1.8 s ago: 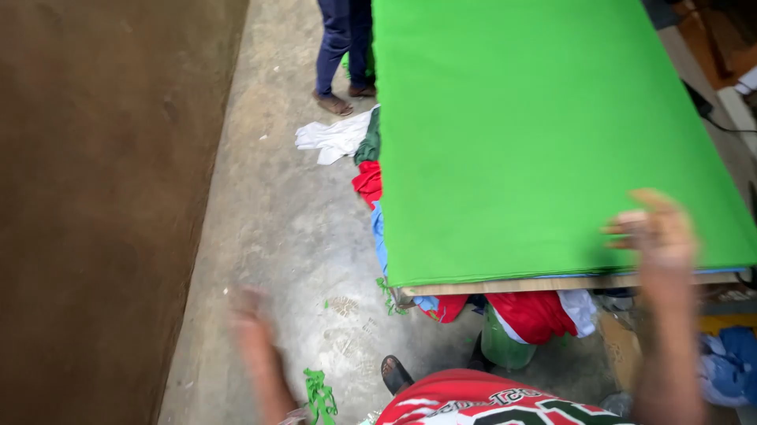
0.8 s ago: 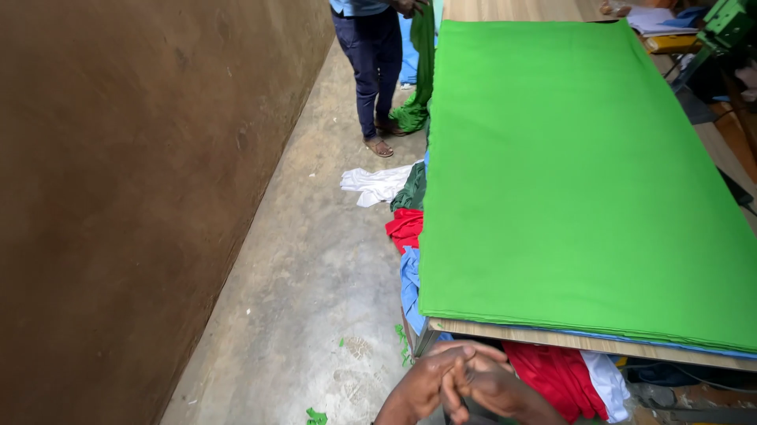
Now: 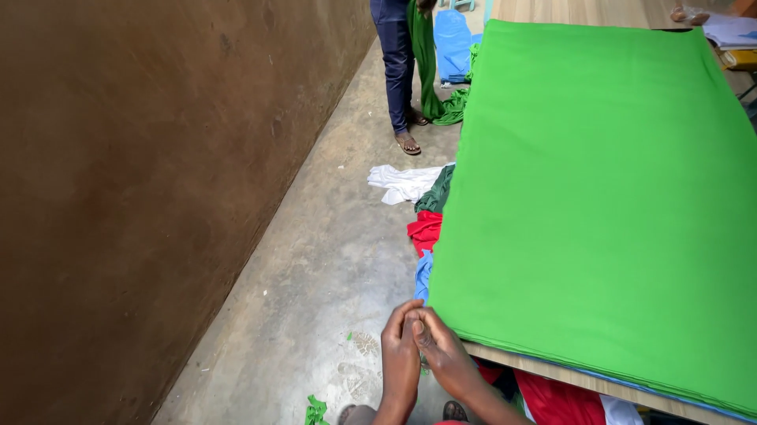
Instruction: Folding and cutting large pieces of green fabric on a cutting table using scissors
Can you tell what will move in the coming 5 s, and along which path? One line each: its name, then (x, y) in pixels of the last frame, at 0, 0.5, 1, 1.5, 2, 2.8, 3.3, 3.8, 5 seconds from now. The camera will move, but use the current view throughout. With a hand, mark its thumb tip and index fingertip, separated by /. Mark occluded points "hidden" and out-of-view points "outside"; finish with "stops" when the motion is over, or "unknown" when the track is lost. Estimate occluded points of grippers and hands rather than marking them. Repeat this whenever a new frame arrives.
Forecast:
large green fabric sheet: (426, 61) (426, 61) (426, 61) (278, 301) (247, 282) (173, 283) (285, 283) (310, 290) (301, 295)
left hand: (414, 313)/(426, 304) (317, 313)/(337, 298) (301, 284)/(338, 274) (273, 275)/(297, 251) (303, 384)/(310, 349) (112, 311)/(105, 306) (231, 295)/(230, 289) (373, 326)/(361, 308) (288, 356)/(296, 337)
right hand: (416, 326)/(406, 322) (332, 302)/(340, 288) (369, 280)/(378, 266) (345, 249)/(348, 238) (342, 313)/(329, 316) outside outside outside (405, 350)/(403, 347)

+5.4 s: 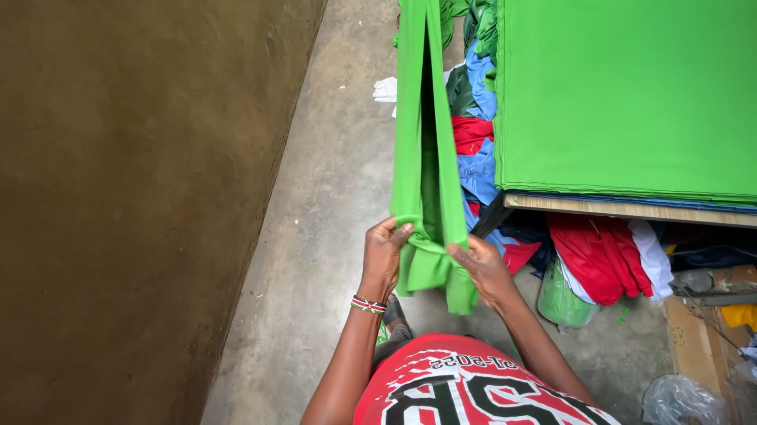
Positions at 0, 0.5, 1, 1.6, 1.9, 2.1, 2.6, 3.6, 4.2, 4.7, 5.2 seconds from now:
large green fabric sheet: (426, 148) (412, 133) (418, 116) (410, 142) (408, 148) (406, 151) (409, 89) hidden (210, 29) (410, 50) (606, 35)
left hand: (406, 226)/(407, 215) (395, 208)/(392, 210) (430, 210)/(433, 216) (427, 223)/(431, 224) (419, 229)/(428, 228) (417, 232)/(426, 231) (408, 219)/(408, 231) unknown
right hand: (459, 243)/(457, 235) (471, 233)/(475, 232) (438, 230)/(444, 229) (437, 232)/(437, 227) (434, 236)/(428, 229) (431, 240)/(424, 234) (420, 245)/(416, 245) (401, 243)/(375, 263) (394, 227)/(388, 223) (594, 184)/(597, 184) outside

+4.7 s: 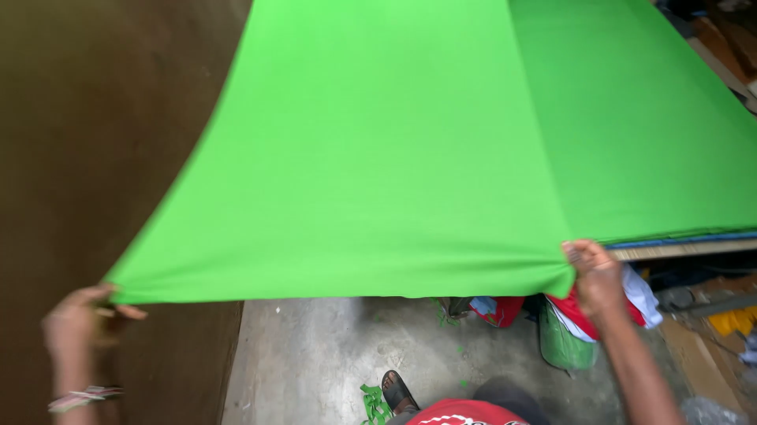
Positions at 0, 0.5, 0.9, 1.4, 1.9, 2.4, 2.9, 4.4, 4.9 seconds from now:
large green fabric sheet: (367, 148) (602, 96) (718, 71) (712, 97) (702, 117) (694, 121) (695, 123) hidden hidden
left hand: (112, 297)/(119, 289) (378, 251)/(376, 252) (475, 218)/(476, 220) (480, 227)/(477, 232) (480, 235)/(475, 242) (479, 239)/(474, 248) (479, 239)/(476, 248) (545, 196)/(561, 207) (531, 192)/(545, 199)
right hand: (566, 244)/(569, 243) (727, 179)/(731, 183) outside outside outside outside outside unknown

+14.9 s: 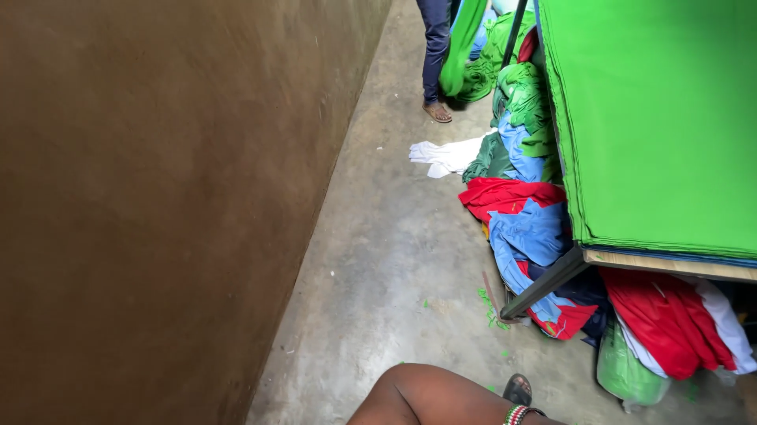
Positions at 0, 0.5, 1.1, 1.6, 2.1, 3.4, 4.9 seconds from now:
large green fabric sheet: (464, 47) (464, 47) (464, 47) (464, 47) (489, 174) (476, 201) (482, 209)

